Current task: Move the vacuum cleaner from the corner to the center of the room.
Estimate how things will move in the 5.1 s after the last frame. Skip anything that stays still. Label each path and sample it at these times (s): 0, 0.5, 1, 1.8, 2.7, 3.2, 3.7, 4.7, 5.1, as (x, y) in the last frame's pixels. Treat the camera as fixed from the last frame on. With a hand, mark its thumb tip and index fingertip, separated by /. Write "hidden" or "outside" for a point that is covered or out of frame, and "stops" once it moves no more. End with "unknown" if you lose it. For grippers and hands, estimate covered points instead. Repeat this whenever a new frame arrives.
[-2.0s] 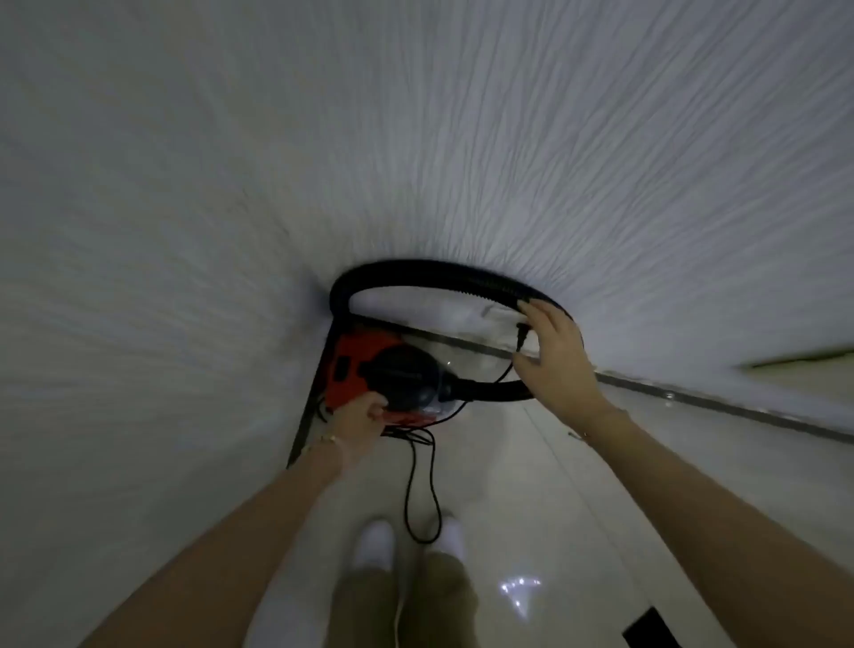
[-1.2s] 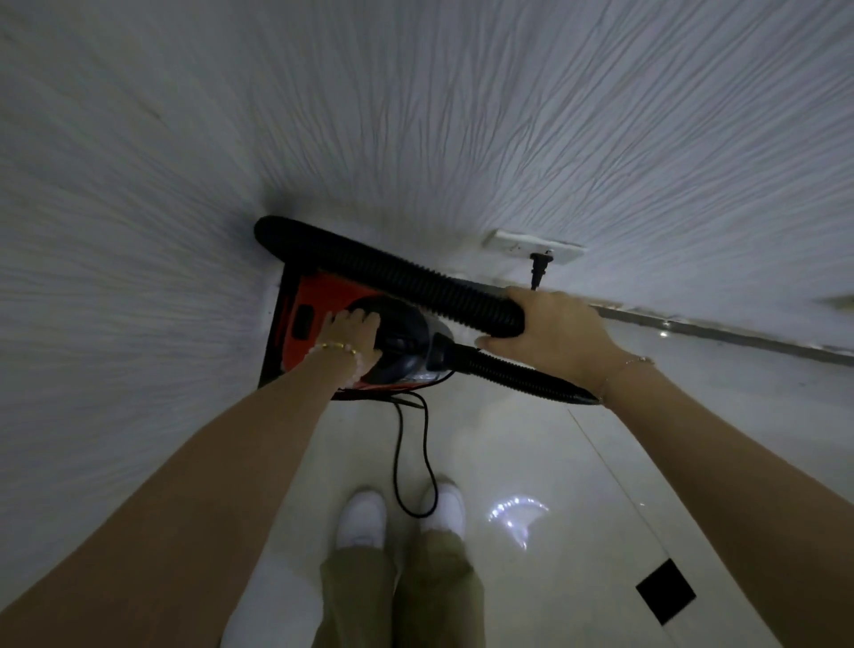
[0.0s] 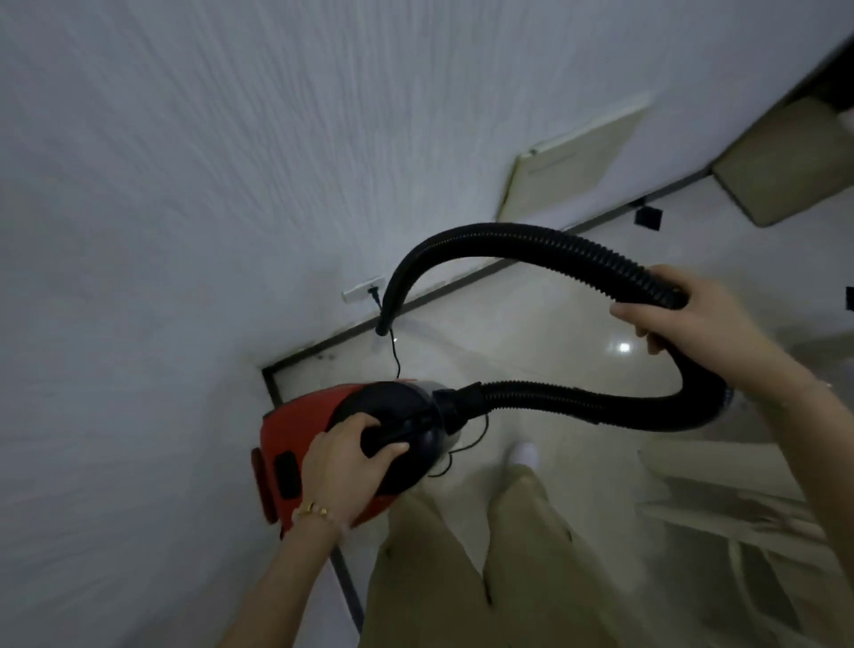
red canister vacuum cleaner with black hose: (367, 434) (637, 346) (840, 200) outside outside outside outside outside outside
left hand: (405, 434)/(384, 420) (631, 321)/(599, 305) (822, 190)/(804, 183) outside outside outside outside outside outside
right hand: (611, 305)/(614, 290) outside outside outside outside outside outside outside outside

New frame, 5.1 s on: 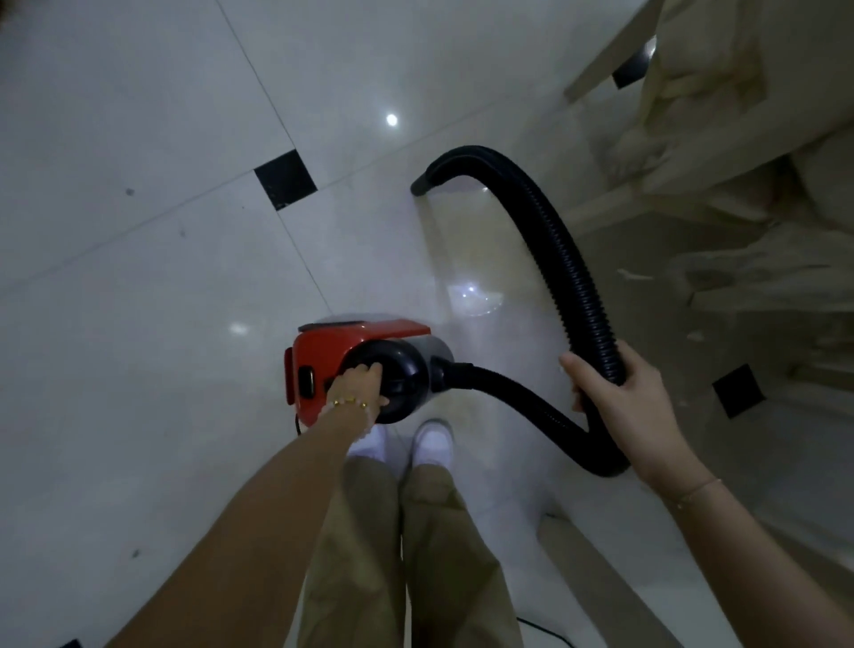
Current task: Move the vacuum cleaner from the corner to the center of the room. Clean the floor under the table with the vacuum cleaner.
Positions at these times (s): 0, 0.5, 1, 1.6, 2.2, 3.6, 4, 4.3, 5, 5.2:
red canister vacuum cleaner with black hose: (374, 369) (378, 378) (375, 389) (370, 405) (354, 399) (356, 408) (400, 432) (431, 438) (425, 413) (429, 407)
left hand: (383, 397)/(375, 375) (380, 395)/(375, 385) (350, 408)/(348, 407) (319, 439)/(318, 443) (304, 415)/(298, 396) (400, 358)/(419, 370) (516, 431)/(503, 418) (570, 514)/(548, 483) (576, 475)/(555, 437) (577, 480)/(556, 425)
right hand: (558, 355)/(570, 362) (544, 352)/(551, 354) (523, 360)/(535, 361) (515, 376)/(527, 376) (458, 372)/(471, 371) (439, 465)/(459, 456) (559, 485)/(552, 466) (606, 413)/(585, 401) (566, 371)/(587, 347) (566, 365)/(581, 342)

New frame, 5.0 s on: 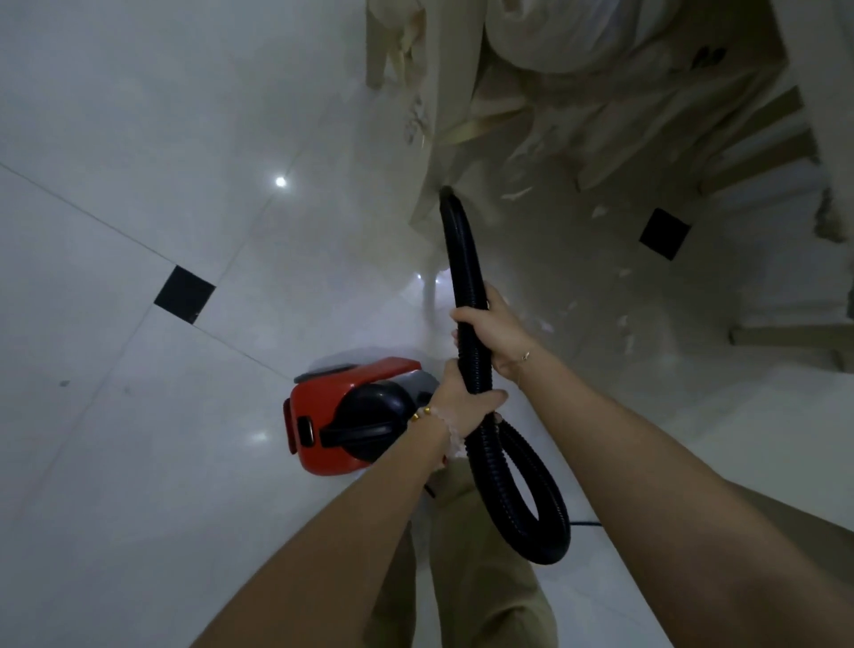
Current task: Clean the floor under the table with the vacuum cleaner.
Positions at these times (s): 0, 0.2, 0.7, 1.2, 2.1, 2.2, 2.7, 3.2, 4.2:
red canister vacuum cleaner with black hose: (360, 417) (365, 410) (379, 402) (383, 401) (396, 403) (396, 404) (404, 409) (404, 401) (410, 406)
left hand: (507, 392)/(482, 370) (512, 395)/(481, 360) (514, 381)/(501, 350) (519, 381)/(509, 351) (550, 409)/(523, 339) (551, 414)/(530, 343) (560, 408)/(550, 341) (561, 381)/(556, 318) (565, 409)/(559, 344)
right hand: (454, 314)/(461, 284) (459, 308)/(464, 282) (481, 306)/(488, 286) (489, 308)/(496, 288) (511, 309)/(511, 291) (521, 315)/(522, 297) (554, 316)/(558, 306) (563, 297)/(564, 289) (566, 321)/(568, 312)

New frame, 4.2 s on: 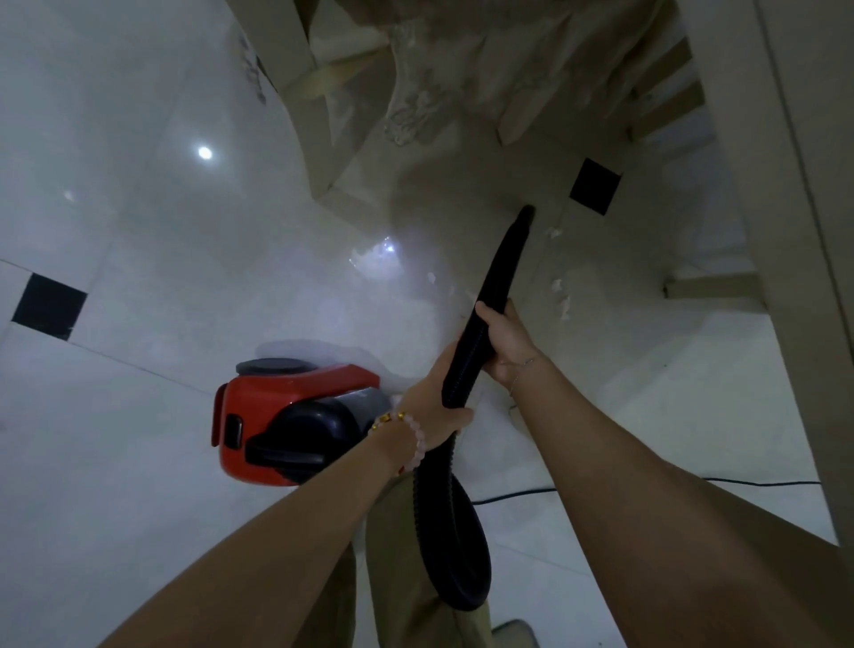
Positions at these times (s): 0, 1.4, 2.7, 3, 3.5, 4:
red canister vacuum cleaner with black hose: (296, 425) (304, 436) (311, 443) (311, 445) (313, 444) (317, 448)
left hand: (470, 408)/(462, 334) (483, 429)/(482, 356) (483, 489)/(484, 410) (482, 492)/(483, 413) (489, 491)/(497, 422) (496, 517)/(499, 436)
right hand: (474, 304)/(480, 291) (495, 322)/(500, 314) (500, 378)/(501, 370) (498, 381)/(500, 370) (507, 387)/(509, 381) (508, 403)/(500, 398)

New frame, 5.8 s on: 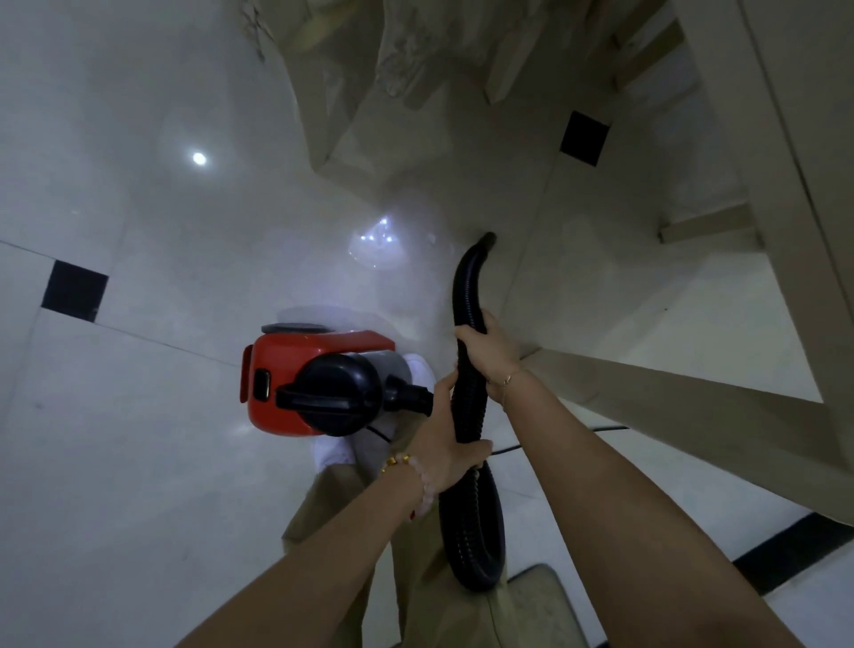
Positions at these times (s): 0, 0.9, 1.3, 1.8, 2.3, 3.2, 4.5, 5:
red canister vacuum cleaner with black hose: (324, 382) (334, 399) (342, 398) (355, 398) (356, 399) (356, 403) (344, 407) (353, 400)
left hand: (490, 440)/(464, 366) (469, 479)/(441, 401) (487, 490)/(455, 414) (508, 507)/(481, 427) (509, 509)/(471, 435) (524, 564)/(491, 468) (507, 539)/(471, 440) (511, 565)/(498, 460)
right hand: (457, 329)/(455, 314) (436, 362)/(440, 344) (447, 371)/(450, 353) (473, 389)/(467, 379) (453, 390)/(450, 370) (483, 422)/(477, 422) (471, 399)/(470, 403) (510, 432)/(502, 430)

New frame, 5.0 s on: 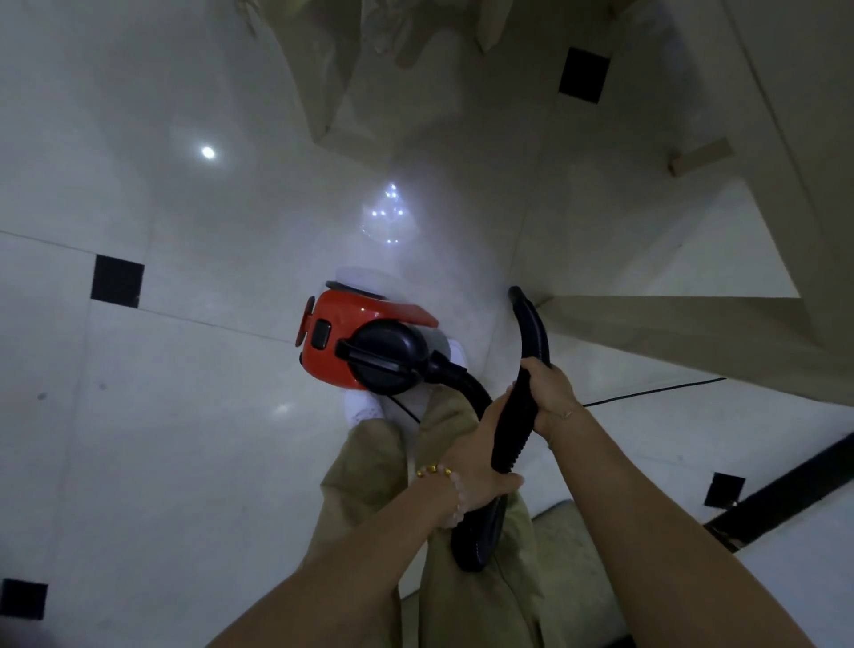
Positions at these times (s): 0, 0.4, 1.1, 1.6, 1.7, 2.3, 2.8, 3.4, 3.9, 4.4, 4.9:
red canister vacuum cleaner with black hose: (372, 345) (376, 346) (381, 344) (389, 339) (389, 336) (390, 331) (380, 324) (381, 322) (380, 321) (376, 326) (352, 346)
left hand: (524, 471)/(507, 385) (503, 455)/(492, 393) (540, 427)/(515, 341) (570, 380)/(544, 337) (575, 395)/(552, 347) (558, 375)/(538, 334) (539, 303)/(517, 273) (541, 266)/(533, 236) (542, 290)/(526, 252) (541, 348)/(515, 304) (521, 406)/(497, 345)
right hand: (520, 364)/(513, 365) (513, 364)/(511, 363) (526, 312)/(525, 309) (568, 282)/(559, 285) (578, 284)/(574, 287) (539, 265)/(552, 265) (497, 206)/(504, 186) (556, 200)/(553, 194) (533, 216)/(529, 208) (508, 253)/(504, 243) (471, 266)/(477, 254)

